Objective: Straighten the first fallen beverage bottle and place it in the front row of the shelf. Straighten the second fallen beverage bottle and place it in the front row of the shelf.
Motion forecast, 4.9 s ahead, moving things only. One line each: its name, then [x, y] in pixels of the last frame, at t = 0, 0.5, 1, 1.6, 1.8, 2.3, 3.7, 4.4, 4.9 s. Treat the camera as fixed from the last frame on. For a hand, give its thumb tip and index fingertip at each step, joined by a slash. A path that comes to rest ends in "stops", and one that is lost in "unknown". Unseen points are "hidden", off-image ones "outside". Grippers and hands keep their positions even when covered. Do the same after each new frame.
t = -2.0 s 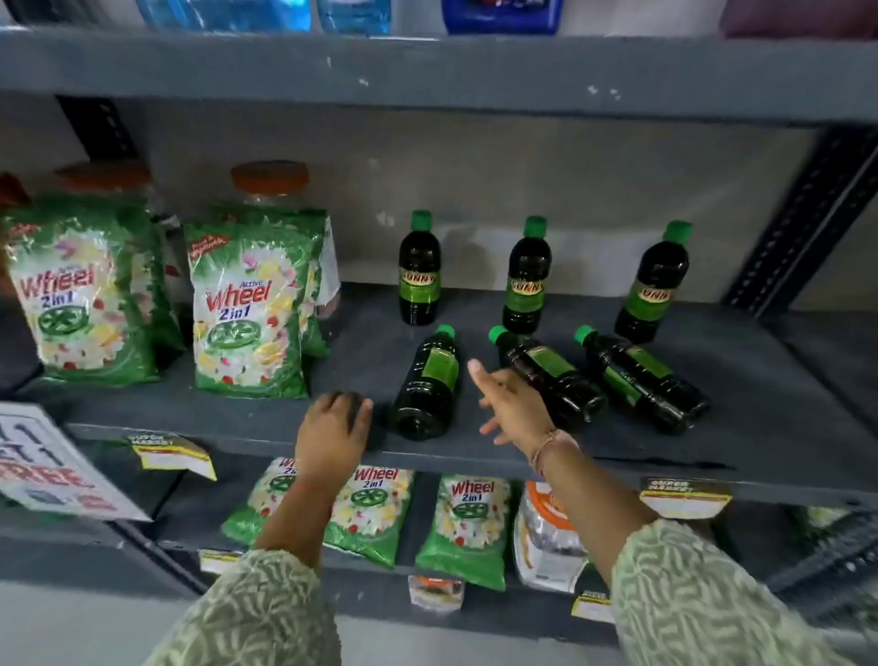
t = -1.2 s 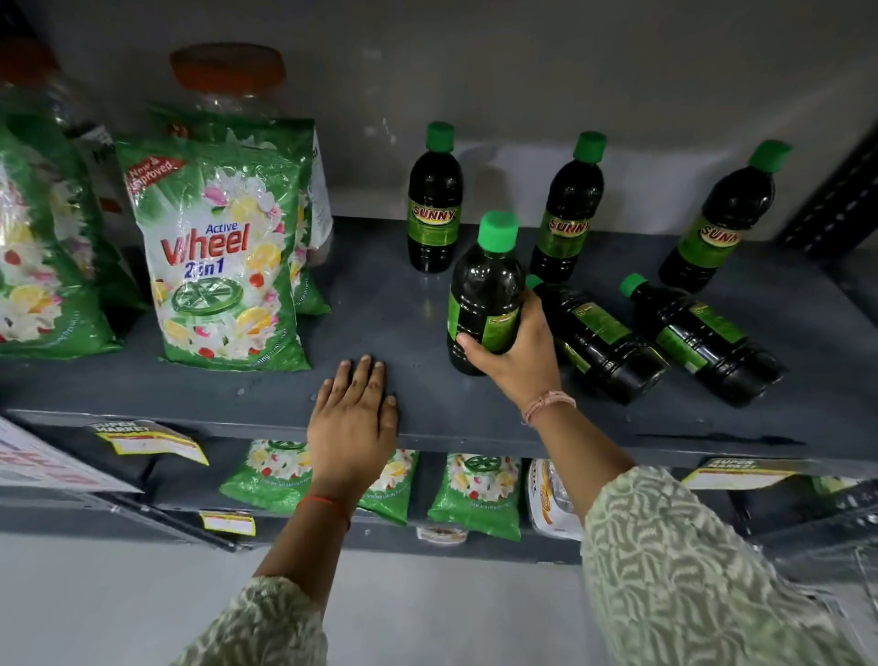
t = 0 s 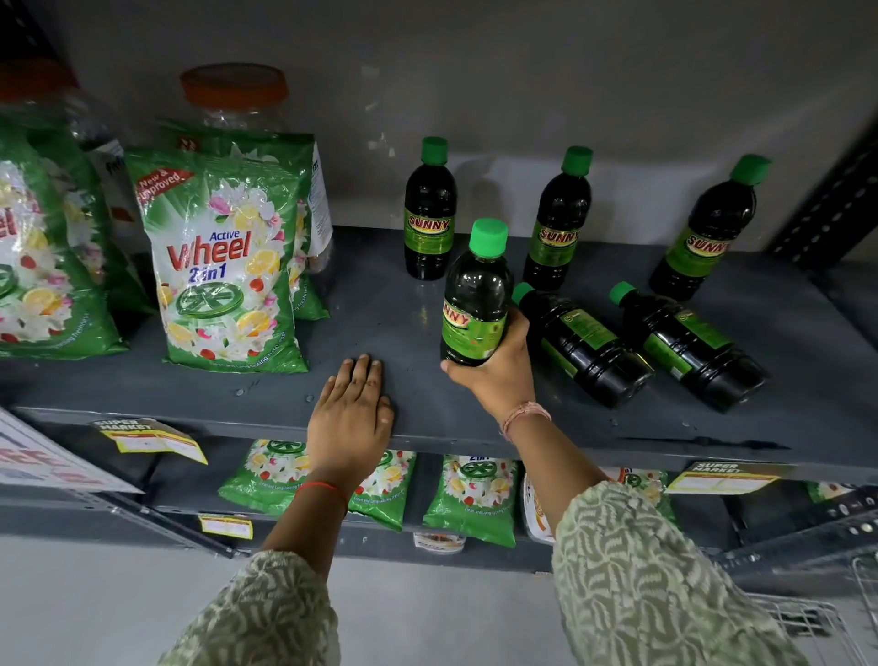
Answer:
dark Sunny bottle with green cap: [477, 299] [474, 294] [473, 316] [471, 350] stops
dark Sunny bottle with green cap: [584, 345] [584, 345] [584, 345] [584, 345] [584, 345] [566, 291] [565, 300] [570, 315] [578, 352]
left hand: [386, 397]/[373, 356] [386, 396]/[373, 358] [389, 393]/[375, 356] [388, 388]/[378, 353] [405, 385]/[397, 351] stops
right hand: [443, 364]/[495, 310] [453, 360]/[484, 325] [451, 383]/[480, 349] [452, 424]/[483, 380] [490, 396]/[541, 346] [527, 320]/[592, 299] [534, 365]/[584, 310] [537, 380]/[570, 343] [545, 424]/[575, 377]

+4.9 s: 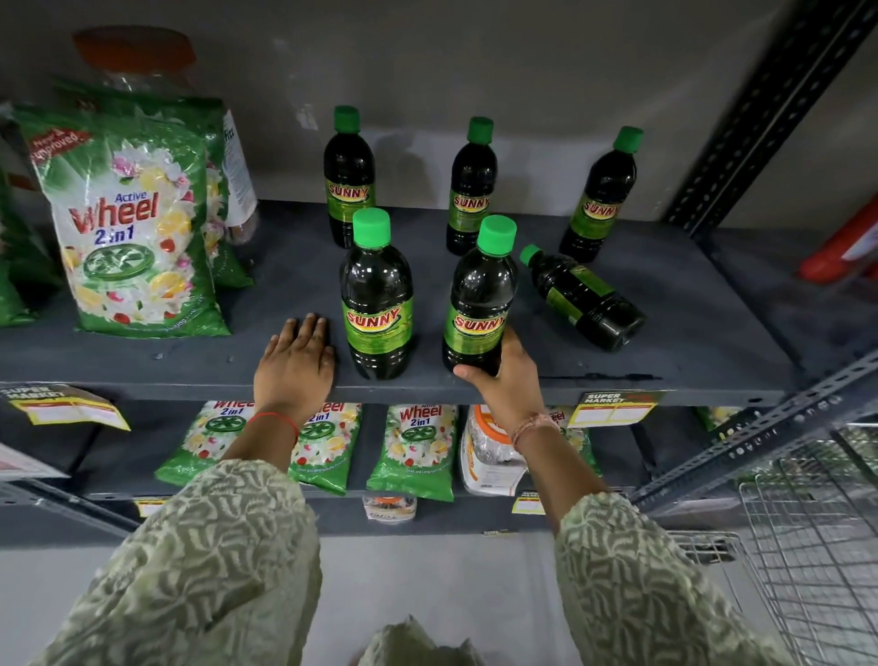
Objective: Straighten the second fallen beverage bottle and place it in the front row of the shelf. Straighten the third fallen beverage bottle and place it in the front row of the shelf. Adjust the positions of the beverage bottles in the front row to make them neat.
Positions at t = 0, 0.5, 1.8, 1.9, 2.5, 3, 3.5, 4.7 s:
dark Sunny bottle with green cap: [583, 298] [577, 287] [555, 260] [558, 259] [552, 258] [554, 260] [565, 300] [600, 304]
left hand: [327, 344]/[320, 314] [340, 351]/[325, 321] [339, 351]/[325, 322] [340, 351]/[325, 321] [338, 353]/[325, 322] [338, 353]/[326, 320] [337, 351]/[326, 318] [499, 364]/[466, 331]
right hand: [456, 369]/[483, 327] [546, 308]/[605, 269] [526, 310]/[569, 286] [514, 297]/[570, 281] [526, 316]/[564, 294] [520, 321]/[556, 289] [527, 358]/[571, 326] [564, 360]/[596, 327]

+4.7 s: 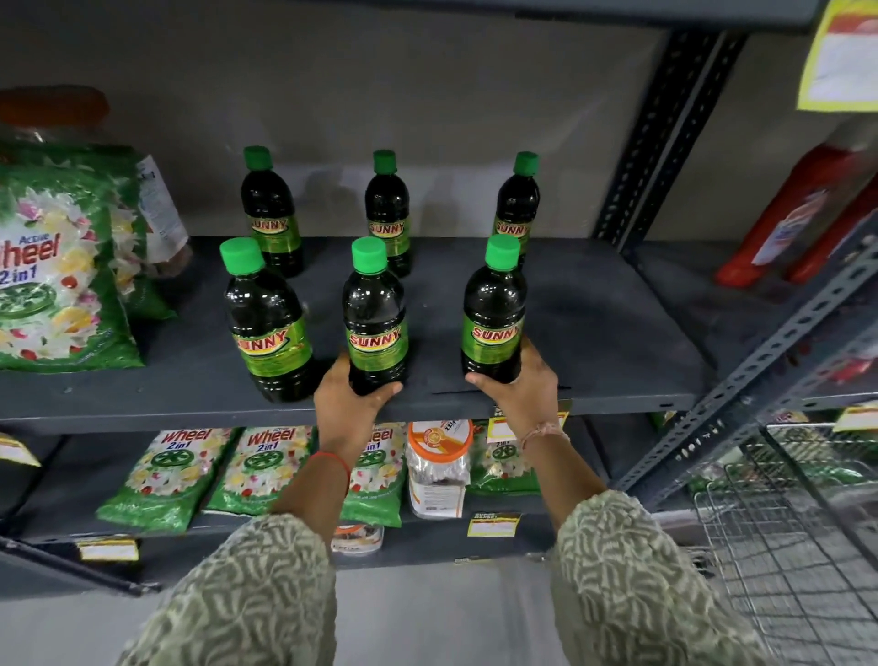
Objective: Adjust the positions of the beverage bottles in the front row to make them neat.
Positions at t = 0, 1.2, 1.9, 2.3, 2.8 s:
dark Sunny bottle with green cap: [269, 328] [268, 329] [214, 325] stops
dark Sunny bottle with green cap: [375, 321] [408, 318] [401, 318] stops
dark Sunny bottle with green cap: [494, 317] [566, 316] stops
left hand: [400, 380]/[369, 350] [320, 385]/[246, 360] [265, 379]/[213, 360] [265, 382]/[210, 360] [256, 381]/[164, 359]
right hand: [466, 373]/[501, 340] [387, 392]/[433, 331] [378, 383]/[419, 343] [376, 384]/[416, 347] [370, 392]/[422, 337]

